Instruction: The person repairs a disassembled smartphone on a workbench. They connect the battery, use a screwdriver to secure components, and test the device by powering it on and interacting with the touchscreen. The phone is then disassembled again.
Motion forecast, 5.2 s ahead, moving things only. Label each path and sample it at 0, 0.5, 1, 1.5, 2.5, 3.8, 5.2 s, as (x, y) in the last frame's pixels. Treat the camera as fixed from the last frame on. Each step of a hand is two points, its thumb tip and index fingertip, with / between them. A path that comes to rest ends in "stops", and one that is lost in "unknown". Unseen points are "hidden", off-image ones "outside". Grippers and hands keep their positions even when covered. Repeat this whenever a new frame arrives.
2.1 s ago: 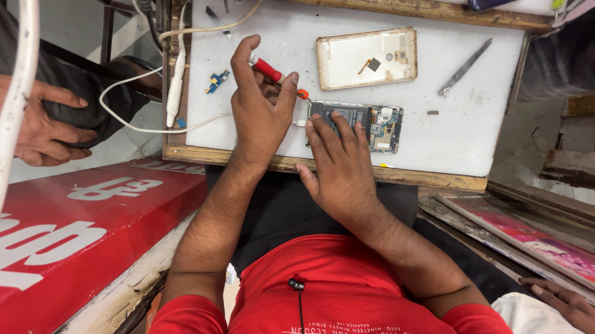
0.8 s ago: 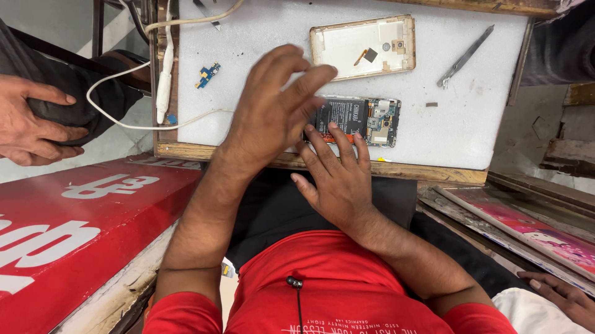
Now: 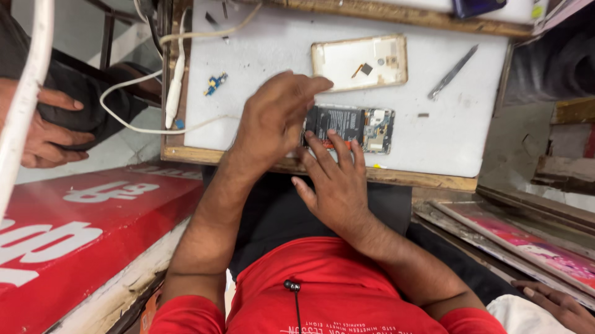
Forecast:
red-handled screwdriver: hidden hidden hidden (303, 88) (261, 101) (283, 120) (279, 130)
left hand: (312, 99)/(332, 78) (309, 104)/(327, 79) (309, 102)/(332, 75) (303, 98)/(318, 62) (271, 108)/(236, 69) (290, 128)/(264, 90) (289, 130)/(266, 110)
right hand: (296, 181)/(299, 148) (295, 184)/(300, 149) (294, 182)/(300, 143) (294, 183)/(298, 144) (385, 155)/(403, 128) (326, 137)/(328, 130) (357, 152)/(371, 129)

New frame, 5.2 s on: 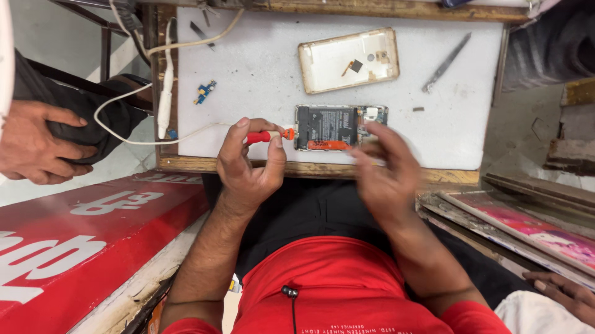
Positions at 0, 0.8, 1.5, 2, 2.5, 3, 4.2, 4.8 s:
red-handled screwdriver: (266, 136) (281, 134) hidden hidden hidden hidden hidden hidden
left hand: (278, 135)/(250, 118) (289, 135)/(276, 123) (298, 139)/(296, 123) (296, 137)/(296, 123) (300, 135)/(299, 122) (300, 135)/(297, 123) (298, 142)/(314, 124) (293, 146)/(300, 123)
right hand: (349, 152)/(361, 128) (299, 193)/(295, 179) (285, 192)/(289, 172) stops

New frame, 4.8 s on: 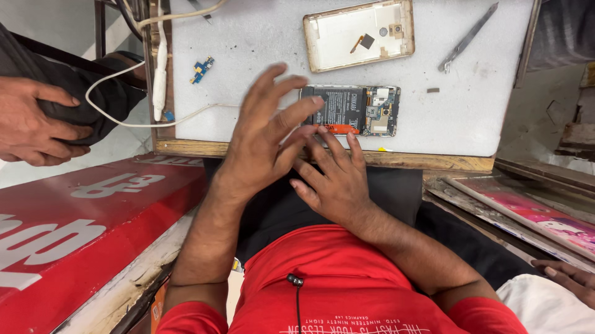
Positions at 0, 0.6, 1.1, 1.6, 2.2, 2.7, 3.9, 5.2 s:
red-handled screwdriver: hidden hidden hidden hidden hidden hidden (262, 74) (230, 98)
left hand: (299, 132)/(307, 107) (299, 126)/(331, 100) (304, 138)/(333, 115) (304, 128)/(328, 112) (303, 130)/(313, 113) (303, 117)/(304, 90) (274, 75)/(232, 37) (244, 100)/(194, 74)
right hand: (292, 180)/(294, 157) (294, 182)/(295, 154) (296, 189)/(293, 154) (291, 192)/(292, 153) (291, 191)/(291, 152) (291, 192)/(293, 158) (334, 152)/(334, 134) (320, 113)/(318, 100)

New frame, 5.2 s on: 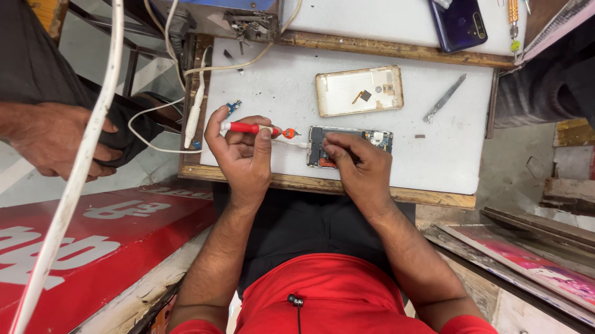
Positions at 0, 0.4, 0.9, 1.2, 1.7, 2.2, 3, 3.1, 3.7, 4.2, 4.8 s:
red-handled screwdriver: (257, 129) (270, 141) (281, 146) (291, 147) (280, 144) (253, 133) (288, 151) (291, 153) (293, 153) (305, 156) (292, 151)
left hand: (268, 132)/(230, 109) (285, 147)/(248, 121) (296, 146)/(266, 130) (305, 148)/(281, 136) (295, 144)/(263, 122) (273, 139)/(230, 117) (301, 152)/(275, 131) (303, 155)/(280, 137) (304, 155)/(285, 134) (313, 158)/(307, 134) (301, 153)/(287, 135)
right hand: (330, 147)/(329, 135) (315, 144)/(322, 123) (314, 146)/(320, 126) (314, 147)/(318, 128) (312, 149)/(320, 130) (329, 139)/(333, 129) (318, 159)/(328, 137) (317, 158)/(329, 138) (317, 160)/(326, 142) (319, 161)/(323, 148) (322, 173)/(350, 142)

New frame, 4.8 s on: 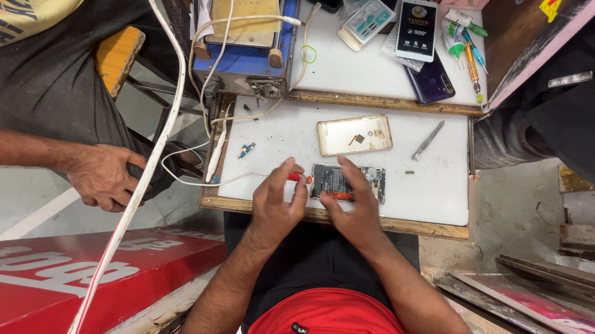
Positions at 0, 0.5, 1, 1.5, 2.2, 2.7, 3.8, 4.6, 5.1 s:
red-handled screwdriver: (296, 176) (291, 184) (293, 186) (287, 180) (319, 196) hidden hidden hidden hidden
left hand: (305, 179)/(291, 161) (300, 184)/(281, 166) (304, 186)/(285, 169) (299, 179)/(276, 158) (322, 201)/(334, 199) (312, 199)/(324, 189) (315, 198)/(319, 181) (313, 199)/(328, 188) (311, 198)/(325, 188)
right hand: (323, 197)/(345, 168) (369, 193)/(364, 185) (385, 191)/(382, 184) (387, 192)/(382, 185) (381, 193)/(378, 186) (326, 217)/(323, 192) stops

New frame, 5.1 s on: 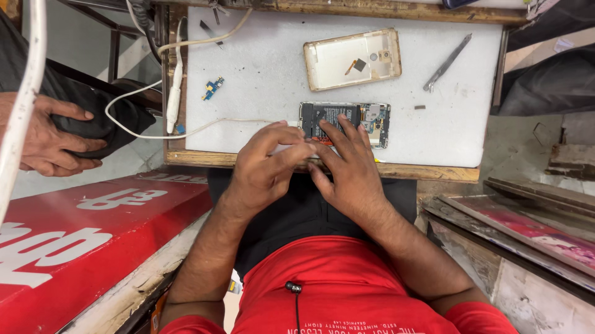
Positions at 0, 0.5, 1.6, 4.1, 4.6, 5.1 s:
opened smartphone with exposed battery: (345, 124) (345, 124) (345, 124) (338, 134) (360, 129) (355, 89)
left hand: (298, 154)/(315, 143) (299, 154)/(311, 143) (299, 156)/(317, 142) (335, 157)/(347, 118) (353, 157)/(363, 109) (335, 123)/(351, 84)
right hand: (313, 168)/(311, 141) (312, 168)/(311, 141) (313, 169)/(313, 142) (554, 201)/outside (407, 140)/(419, 105) (417, 127)/(429, 88)

